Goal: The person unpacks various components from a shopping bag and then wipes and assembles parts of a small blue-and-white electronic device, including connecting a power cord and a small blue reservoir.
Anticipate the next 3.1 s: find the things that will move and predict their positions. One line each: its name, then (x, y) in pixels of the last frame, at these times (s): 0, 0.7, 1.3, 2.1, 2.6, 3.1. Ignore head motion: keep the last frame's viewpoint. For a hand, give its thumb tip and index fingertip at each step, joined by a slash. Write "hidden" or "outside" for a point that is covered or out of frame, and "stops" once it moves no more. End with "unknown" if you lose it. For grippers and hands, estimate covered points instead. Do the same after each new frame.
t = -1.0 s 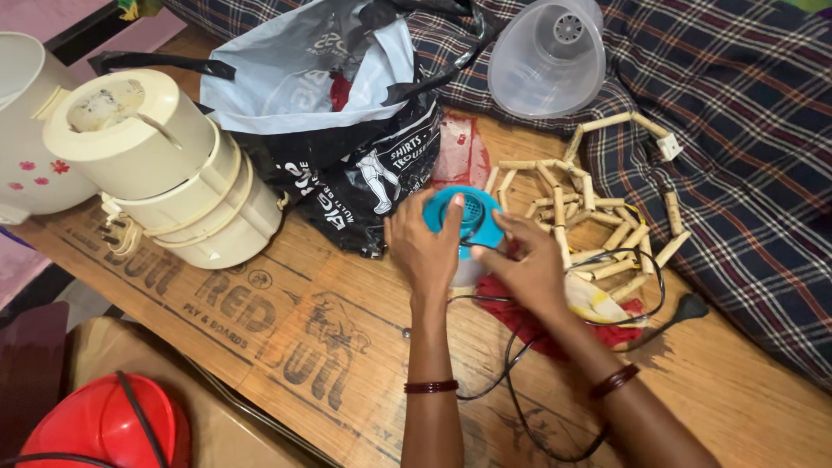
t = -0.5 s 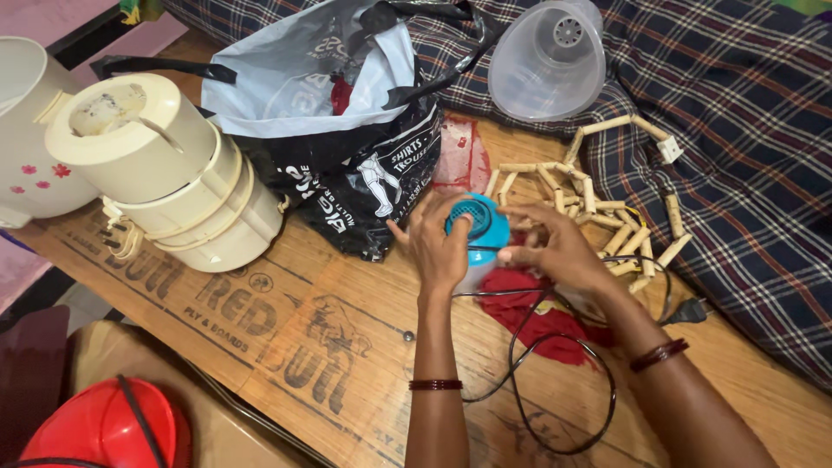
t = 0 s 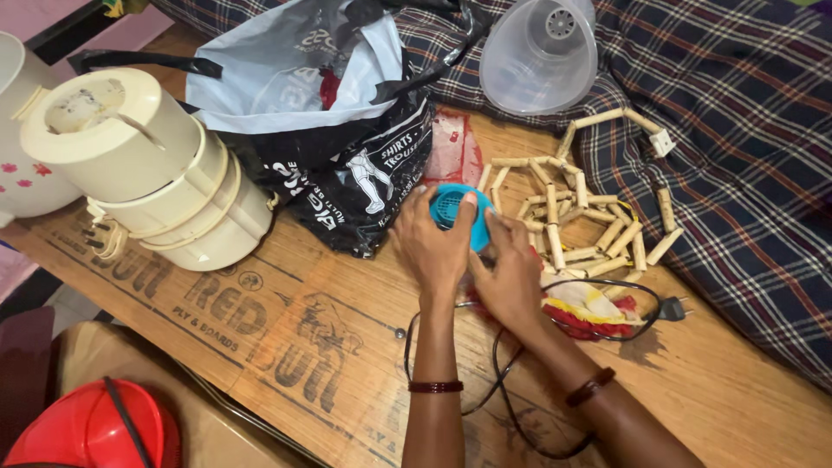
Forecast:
small blue-and-white steamer device: (460, 224) (472, 239) (469, 235) (456, 225) (468, 240) (456, 230)
black power cord with plug: (507, 361) (521, 345) (528, 343) (518, 349) (525, 343) (518, 350)
left hand: (466, 202)/(435, 189) (468, 205)/(457, 186) (453, 210)/(454, 189) (468, 207)/(438, 188) (470, 217)/(459, 183) (471, 206)/(447, 193)
right hand: (468, 255)/(490, 214) (491, 269)/(492, 213) (502, 261)/(496, 212) (472, 253)/(488, 224) (495, 257)/(487, 215) (477, 253)/(488, 217)

